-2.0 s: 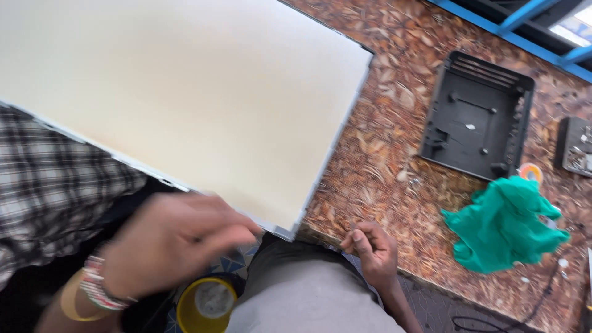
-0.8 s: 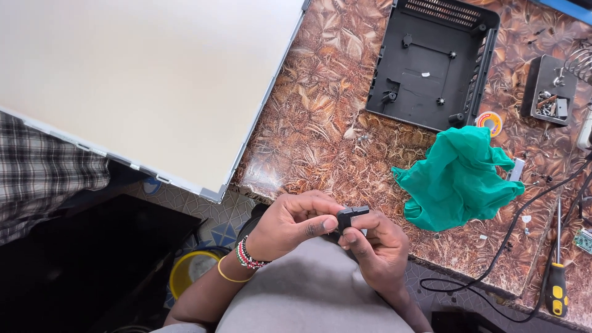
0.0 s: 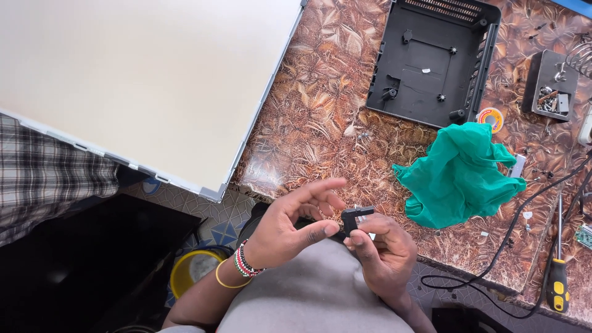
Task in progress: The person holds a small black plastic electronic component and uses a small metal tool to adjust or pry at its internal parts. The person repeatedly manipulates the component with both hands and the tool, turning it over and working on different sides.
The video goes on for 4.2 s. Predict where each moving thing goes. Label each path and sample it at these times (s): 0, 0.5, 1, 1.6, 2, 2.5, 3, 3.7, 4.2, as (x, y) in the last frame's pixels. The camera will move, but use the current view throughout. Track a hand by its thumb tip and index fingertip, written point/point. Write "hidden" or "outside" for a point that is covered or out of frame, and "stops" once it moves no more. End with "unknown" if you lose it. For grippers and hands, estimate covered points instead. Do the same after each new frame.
black L-shaped plastic component: (352, 216) (351, 219) (349, 227) (346, 233) (345, 231) (343, 231) (321, 229) (309, 224) (301, 180)
small thin metal blade: (366, 229) (365, 232) (358, 230) (355, 233) (355, 231) (353, 233) (331, 227) (323, 213) (334, 201)
left hand: (336, 224)/(343, 199) (327, 216)/(317, 210) (338, 239)/(340, 228) (332, 238)/(337, 230) (330, 234)/(336, 227) (329, 234)/(334, 227) (311, 238)/(313, 227) (299, 230)/(299, 220) (299, 189)/(291, 185)
right hand: (356, 233)/(357, 234) (356, 236)/(358, 237) (361, 243)/(354, 249) (363, 251)/(351, 255) (362, 250)/(347, 254) (360, 251)/(345, 254) (339, 235)/(337, 246) (330, 222)/(327, 228) (337, 206)/(342, 199)

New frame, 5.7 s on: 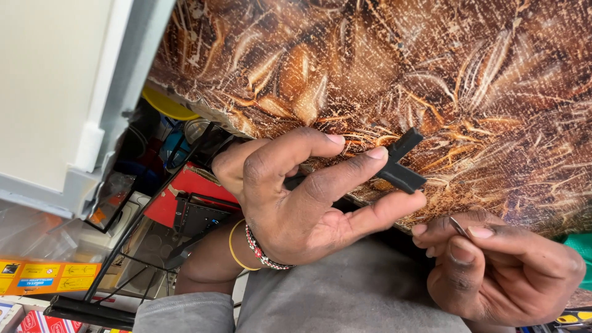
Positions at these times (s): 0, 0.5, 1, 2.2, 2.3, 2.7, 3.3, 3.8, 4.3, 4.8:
black L-shaped plastic component: (398, 164) (401, 160) (407, 157) stops
small thin metal blade: (459, 228) (429, 212) (431, 204) (411, 194) (412, 195) (412, 194) (412, 191) (408, 191) stops
left hand: (426, 206)/(373, 156) (403, 190)/(374, 159) (373, 162)/(389, 151) (404, 197)/(378, 151) (402, 195)/(379, 152) stops
right hand: (459, 235)/(468, 224) (439, 226)/(442, 218) (439, 223)/(443, 216) (417, 222)/(423, 201) (418, 220)/(421, 204) (417, 220)/(421, 204) (416, 214)/(414, 208) (415, 213)/(411, 208) (416, 217)/(412, 210) (421, 218)/(413, 216)

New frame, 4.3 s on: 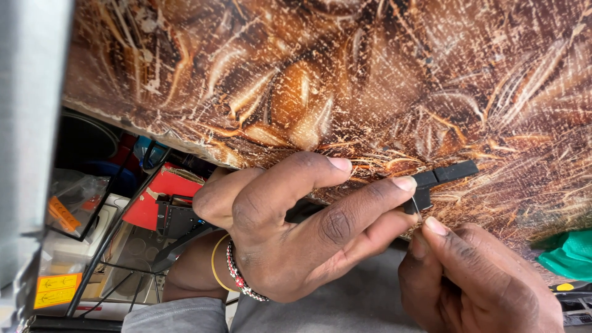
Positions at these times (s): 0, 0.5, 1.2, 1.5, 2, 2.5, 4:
left hand: (421, 220)/(398, 182) (423, 220)/(398, 183) (418, 223)/(401, 180) (417, 221)/(400, 181) (419, 223)/(397, 180) (416, 202)/(400, 188) (423, 214)/(399, 186)

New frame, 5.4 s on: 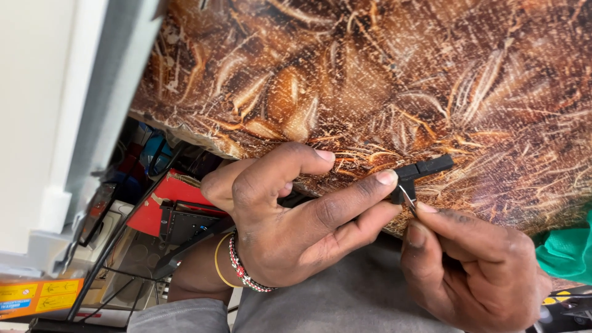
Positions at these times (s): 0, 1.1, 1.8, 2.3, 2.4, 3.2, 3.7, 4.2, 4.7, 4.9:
black L-shaped plastic component: (413, 174) (411, 175) (411, 174) (409, 174) (409, 174) (407, 175) (408, 176) (415, 179) (459, 255) (494, 280)
small thin metal blade: (407, 198) (404, 196) (404, 199) (402, 205) (403, 206) (400, 208) (401, 206) (442, 222) (480, 251) (507, 274)
left hand: (405, 202)/(383, 178) (398, 202)/(382, 180) (402, 199)/(380, 179) (399, 205)/(378, 175) (398, 205)/(377, 176) (396, 197)/(379, 181) (393, 199)/(379, 181) (407, 216)/(386, 173) (429, 242)/(535, 211) (477, 275)/(537, 264)
right hand: (418, 232)/(417, 202) (409, 235)/(412, 199) (419, 231)/(417, 207) (421, 222)/(414, 214) (420, 222)/(415, 216) (415, 228)/(413, 217) (418, 229)/(415, 216) (451, 241)/(457, 222) (499, 277)/(499, 253) (529, 301)/(522, 276)

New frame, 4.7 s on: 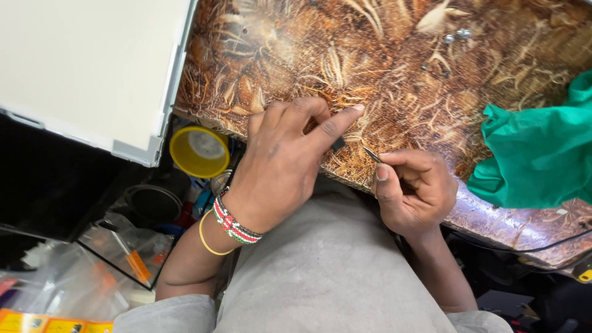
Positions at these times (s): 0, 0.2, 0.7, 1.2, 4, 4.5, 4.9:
black L-shaped plastic component: (337, 143) (335, 138) (324, 141) (303, 139) hidden (486, 132) (409, 108)
small thin metal blade: (373, 155) (391, 165) (347, 151) (335, 142) hidden hidden (414, 127)
left hand: (324, 142)/(355, 109) (332, 141)/(341, 121) (301, 129)/(337, 127) (295, 127)/(330, 121) (447, 165)/(454, 157) (487, 120)/(511, 118) (410, 90)/(447, 90)
right hand: (384, 166)/(388, 157) (402, 175)/(405, 168) (355, 162)/(358, 151) (347, 150)/(352, 142) (468, 235)/(443, 236) (501, 181)/(492, 177) (432, 142)/(432, 136)

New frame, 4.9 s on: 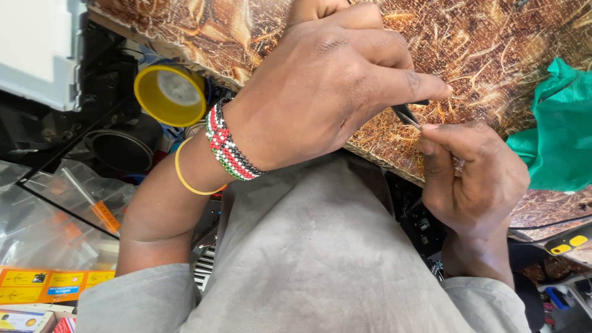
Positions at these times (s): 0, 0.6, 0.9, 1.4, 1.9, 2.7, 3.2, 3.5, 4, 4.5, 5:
black L-shaped plastic component: (405, 109) (394, 123) (391, 121) (393, 122) (394, 121) (395, 124) (395, 122) (395, 121) (397, 121) stops
small thin metal blade: (412, 121) (405, 128) (402, 123) (402, 124) (406, 125) (407, 127) (407, 128) (409, 130) (414, 134) (408, 130) (410, 135)
left hand: (407, 91)/(446, 92) (398, 110)/(428, 107) (403, 107)/(431, 105) (393, 110)/(419, 107) (399, 112)/(421, 105) (393, 113)/(419, 121) (400, 112)/(424, 110) (402, 107)/(421, 108) (398, 106)/(415, 108) (397, 105)/(415, 110) (399, 107)/(418, 112)
right hand: (428, 137)/(429, 131) (420, 141)/(416, 136) (412, 130)/(411, 136) (417, 132)/(412, 135) (419, 128)/(420, 139) (423, 129)/(415, 134) (422, 133)/(418, 140) (423, 137)/(421, 139) (433, 141)/(421, 143) (421, 143)/(417, 144) (427, 140)/(421, 147)

